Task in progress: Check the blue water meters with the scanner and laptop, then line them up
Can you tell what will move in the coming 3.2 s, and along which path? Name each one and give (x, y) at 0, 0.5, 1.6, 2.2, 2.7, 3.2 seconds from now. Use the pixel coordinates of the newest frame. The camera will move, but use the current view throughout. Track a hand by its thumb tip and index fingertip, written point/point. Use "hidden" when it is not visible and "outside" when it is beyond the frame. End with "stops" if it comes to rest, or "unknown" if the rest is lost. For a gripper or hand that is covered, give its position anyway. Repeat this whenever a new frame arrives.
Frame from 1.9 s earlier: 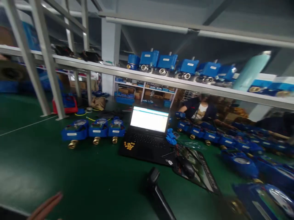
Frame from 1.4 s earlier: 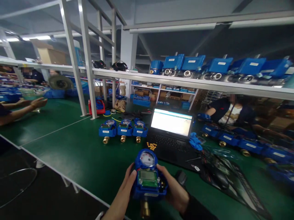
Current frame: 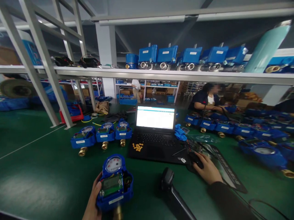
black computer mouse: (195, 159) (195, 160) (195, 160) (195, 160) (196, 165) (197, 169)
black handheld barcode scanner: (174, 193) (174, 193) (174, 193) (174, 193) (174, 193) (170, 199)
right hand: (194, 162)/(194, 153) (193, 161)/(192, 152) (193, 161)/(192, 153) (194, 161)/(193, 154) (188, 167)/(189, 160) outside/(165, 200)

